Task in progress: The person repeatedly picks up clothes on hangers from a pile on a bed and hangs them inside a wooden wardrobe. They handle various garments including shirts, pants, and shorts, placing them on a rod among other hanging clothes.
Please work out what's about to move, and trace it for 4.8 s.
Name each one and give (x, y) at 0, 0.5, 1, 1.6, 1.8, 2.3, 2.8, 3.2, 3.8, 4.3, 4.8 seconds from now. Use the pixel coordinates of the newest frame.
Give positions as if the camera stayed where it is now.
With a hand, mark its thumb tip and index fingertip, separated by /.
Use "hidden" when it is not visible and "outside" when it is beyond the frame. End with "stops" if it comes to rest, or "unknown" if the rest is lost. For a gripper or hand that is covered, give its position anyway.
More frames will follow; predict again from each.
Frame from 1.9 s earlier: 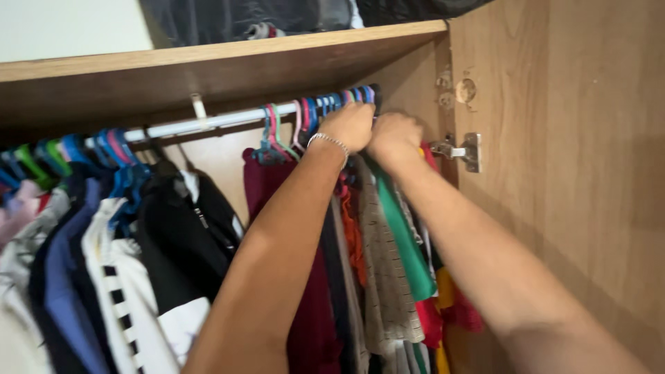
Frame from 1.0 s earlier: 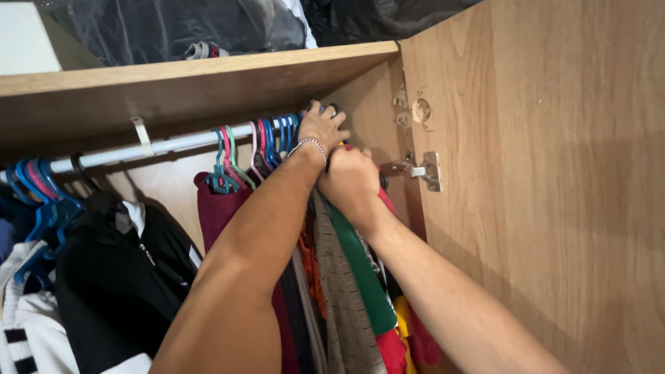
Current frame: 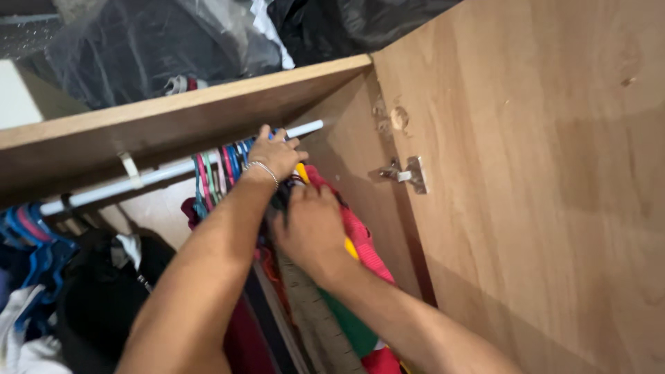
bunch of colorful clothes on hangers: (317, 291) (277, 300) (415, 279) stops
left hand: (293, 159)/(304, 160) (285, 159)/(288, 159) (487, 276)/(496, 281) unknown
right hand: (279, 217)/(299, 201) (274, 253)/(282, 215) outside unknown

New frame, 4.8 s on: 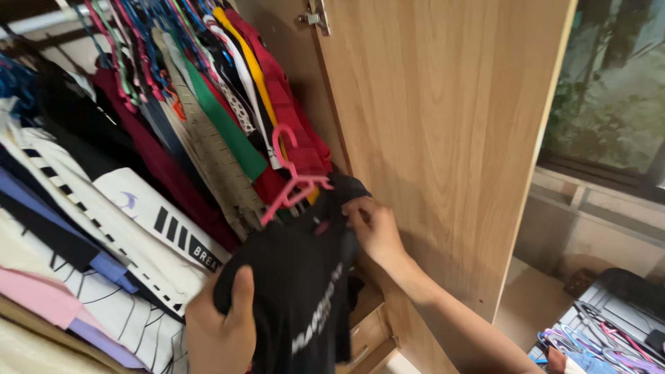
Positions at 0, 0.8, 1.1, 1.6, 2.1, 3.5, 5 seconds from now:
black printed T-shirt on pink hanger: (296, 286) (299, 145) (307, 143) (295, 98) (294, 88) (272, 48) (272, 48)
bunch of colorful clothes on hangers: (208, 135) (208, 135) (208, 135) (208, 135) (208, 135) (199, 103) (292, 155)
left hand: (247, 268)/(245, 270) (252, 65)/(255, 88) (254, 32)/(255, 47) outside/(219, 8) (247, 11)/(228, 8) (154, 92)/(162, 86) (289, 128)/(289, 118)
right hand: (352, 210)/(347, 213) (304, 150)/(303, 157) (285, 145)/(280, 157) (308, 136)/(302, 125) (309, 125)/(302, 107) (271, 87)/(264, 73) (393, 170)/(389, 155)

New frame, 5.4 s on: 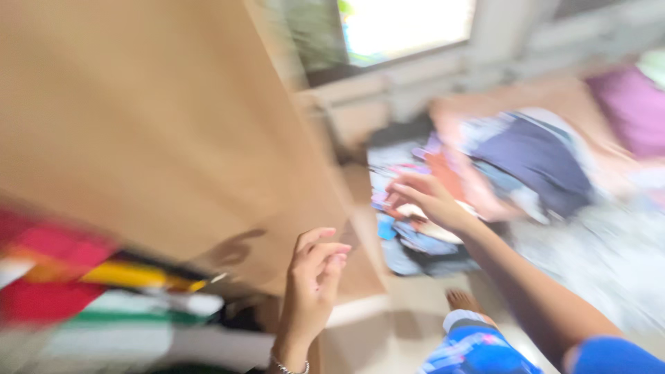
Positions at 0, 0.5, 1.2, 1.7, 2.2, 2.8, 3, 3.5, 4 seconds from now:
navy pants on black hanger: (535, 164) (535, 164) (510, 146) (514, 126) (583, 117) (435, 202) (392, 289) outside outside
left hand: (339, 258)/(346, 252) (466, 198)/(472, 198) (460, 181)/(463, 181) (468, 176)/(471, 176) (504, 164)/(494, 148) (425, 273)/(411, 255) (389, 332)/(367, 309) outside outside
right hand: (398, 192)/(389, 196) (473, 161)/(467, 164) (451, 136)/(446, 139) (480, 117)/(480, 121) (536, 133)/(532, 136) (415, 243)/(405, 254) (367, 311)/(369, 326) outside outside

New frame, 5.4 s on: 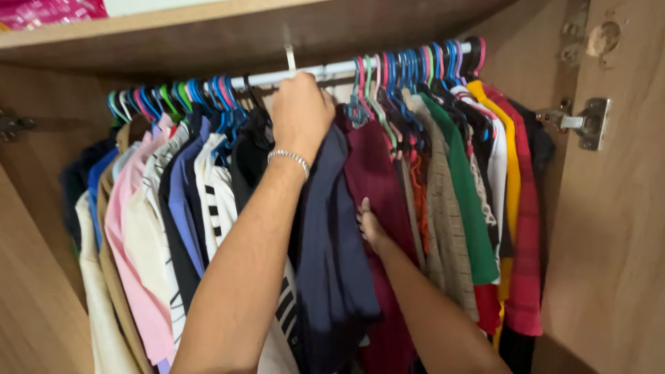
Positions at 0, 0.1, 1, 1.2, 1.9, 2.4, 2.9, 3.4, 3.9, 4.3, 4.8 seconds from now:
navy pants on black hanger: (332, 244) (337, 237) (325, 209) (345, 210) (351, 217) (403, 273) stops
bunch of colorful clothes on hangers: (442, 213) (445, 209) (467, 227) (456, 231) stops
left hand: (322, 85)/(314, 88) (337, 106)/(323, 101) (309, 265)/(302, 252) (350, 286)/(347, 271) (371, 305)/(361, 281) outside outside unknown
right hand: (367, 197)/(352, 206) (370, 199)/(351, 208) (393, 236)/(393, 247) (385, 244)/(381, 252) (374, 295)/(358, 304) outside unknown

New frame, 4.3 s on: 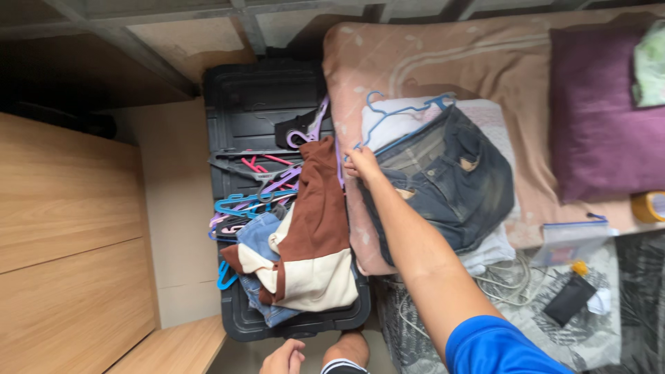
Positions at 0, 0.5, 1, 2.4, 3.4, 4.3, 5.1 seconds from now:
denim shorts on blue hanger: (442, 182) (457, 222) outside hidden hidden hidden hidden
left hand: (294, 350)/(301, 343) (314, 373)/(317, 363) outside unknown
right hand: (347, 148)/(351, 148) (477, 222)/(467, 220) outside unknown

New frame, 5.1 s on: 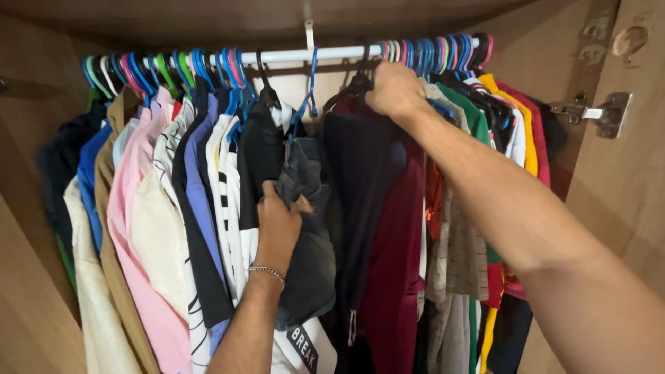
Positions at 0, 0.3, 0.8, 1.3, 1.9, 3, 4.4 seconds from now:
navy pants on black hanger: (359, 197) (365, 191) (365, 153) (365, 153) (365, 153) (321, 186) (353, 264)
denim shorts on blue hanger: (306, 234) (311, 231) (306, 225) (309, 222) (319, 206) (280, 175) (280, 175)
bunch of colorful clothes on hangers: (457, 213) (463, 206) (472, 163) stops
left hand: (292, 201)/(280, 185) (306, 197)/(294, 184) (296, 195)/(291, 179) (294, 200)/(298, 187) (311, 223)/(302, 208) (299, 199)/(291, 193) outside
right hand: (374, 96)/(379, 86) (381, 89)/(381, 81) (295, 203)/(290, 210) (305, 204)/(318, 190) (341, 243)/(348, 225) (387, 182)/(390, 157) (574, 360)/(550, 333)

